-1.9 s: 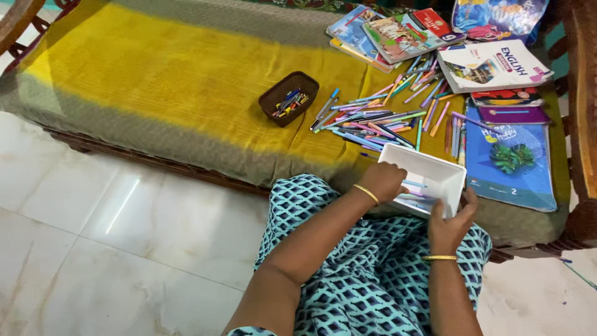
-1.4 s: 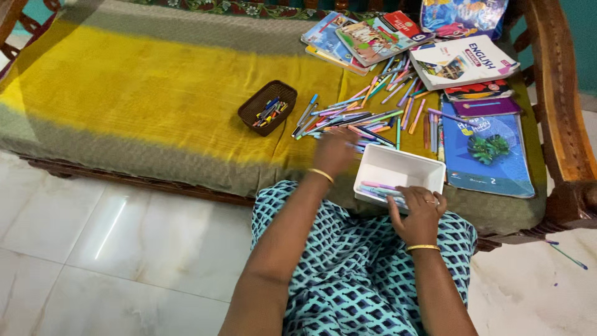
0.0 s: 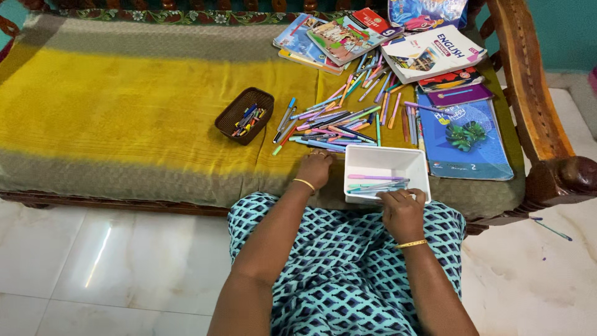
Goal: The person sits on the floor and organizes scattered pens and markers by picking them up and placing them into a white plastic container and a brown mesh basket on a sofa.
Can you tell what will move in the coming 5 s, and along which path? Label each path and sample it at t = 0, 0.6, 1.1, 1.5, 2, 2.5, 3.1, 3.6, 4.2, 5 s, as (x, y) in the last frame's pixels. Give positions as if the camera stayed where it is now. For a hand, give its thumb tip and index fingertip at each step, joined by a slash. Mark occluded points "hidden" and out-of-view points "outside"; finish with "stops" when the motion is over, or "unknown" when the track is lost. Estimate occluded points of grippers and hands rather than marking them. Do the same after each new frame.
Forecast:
dark blue pen: (328, 155) (328, 156) (379, 197) (379, 197) (379, 197) (379, 197) (379, 197) (379, 197) (379, 197) hidden
red pen: (286, 132) (286, 132) (286, 132) (286, 132) (364, 167) (378, 184) stops
pale pen with green cap: (284, 142) (284, 142) (284, 142) (280, 138) (356, 176) (364, 182) stops
grey pen with black cap: (284, 126) (284, 126) (284, 126) (284, 126) (284, 126) (288, 124) (277, 145) (286, 138) (279, 127) (395, 184)
grey pen with blue cap: (286, 114) (286, 114) (286, 114) (286, 114) (286, 114) (286, 114) (286, 114) (286, 114) (269, 119) (384, 191)
left hand: (326, 166)/(332, 159) (325, 158)/(326, 152) (347, 173)/(353, 160) (278, 146)/(276, 144) (347, 181)/(349, 173) (282, 137)/(280, 129) (304, 162)/(309, 151) (284, 151)/(280, 146) (274, 135)/(271, 138) (368, 192)/(365, 189)
right hand: (387, 201)/(379, 195) (379, 205)/(394, 176) (381, 207)/(381, 188) (379, 211)/(424, 171) (390, 212)/(440, 173) (404, 210)/(443, 181) (407, 213)/(433, 190) (411, 211)/(444, 192) (394, 211)/(391, 201) (403, 213)/(394, 191)

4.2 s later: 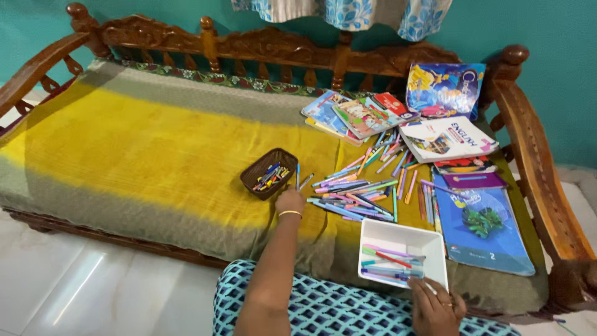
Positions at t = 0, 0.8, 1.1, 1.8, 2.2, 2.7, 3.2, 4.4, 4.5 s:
grey pen with black cap: (303, 184) (417, 260) (391, 266) (391, 266) (391, 266) (391, 266) (391, 266) hidden hidden
grey pen with blue cap: (298, 177) (418, 269) hidden hidden hidden hidden hidden hidden hidden
light blue pen: hidden (339, 204) (339, 204) (329, 205) (385, 262) (390, 274) (390, 274) hidden hidden
light blue pen: hidden hidden hidden (327, 217) (327, 217) (322, 213) (354, 214) (396, 260) (396, 260)
left hand: (297, 191)/(293, 193) (389, 265)/(385, 261) (357, 216)/(362, 212) (318, 208)/(322, 201) (378, 241)/(381, 234) (304, 214)/(302, 208) (330, 219)/(331, 216) (335, 213)/(335, 210) (338, 211)/(339, 209)
right hand: (415, 290)/(412, 278) (426, 295)/(417, 269) (416, 296)/(406, 284) (415, 293)/(411, 272) (416, 289)/(405, 264) (413, 294)/(460, 261) (422, 287)/(457, 261) (424, 293)/(432, 279) (425, 292)/(436, 274)

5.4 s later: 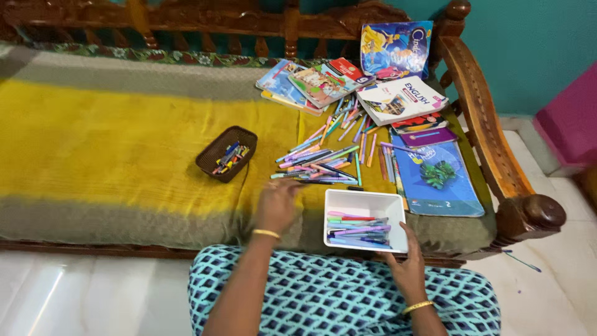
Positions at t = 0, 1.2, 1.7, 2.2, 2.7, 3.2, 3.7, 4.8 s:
black pen: (315, 182) (362, 239) (362, 239) (362, 239) (362, 239) hidden hidden hidden
black pen: hidden (307, 177) (321, 176) (368, 238) (368, 238) (368, 238) (368, 238) hidden
lilac pink pen: (318, 198) (318, 198) (318, 198) (332, 194) (362, 216) hidden hidden hidden
pink pen: hidden hidden hidden hidden hidden (320, 173) (319, 173) (378, 219)
left hand: (296, 194)/(298, 187) (311, 193)/(315, 185) (306, 186)/(306, 183) (317, 196)/(316, 190) (340, 210)/(337, 202) (334, 189)/(339, 177) (316, 183)/(321, 176) (314, 192)/(318, 187)
right hand: (381, 250)/(402, 223) (384, 253)/(390, 232) (388, 257)/(385, 247) (393, 257)/(395, 251) stops

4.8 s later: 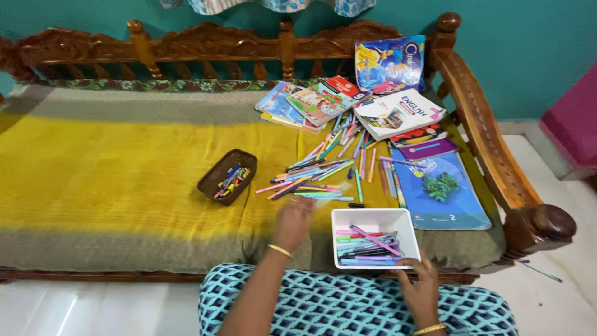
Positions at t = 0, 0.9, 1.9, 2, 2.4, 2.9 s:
pale mint pen: (328, 195) (355, 233) (379, 236) (382, 234) (367, 230) (367, 230)
light blue pen: (319, 194) (325, 204) (386, 249) (381, 255) (381, 255) hidden
turquoise pen: (334, 199) (334, 199) (334, 199) (334, 199) (329, 203) (364, 242)
left hand: (310, 207)/(314, 203) (307, 205)/(307, 201) (363, 251)/(365, 248) (371, 257)/(376, 245) (315, 211)/(313, 205) (341, 225)/(335, 216)

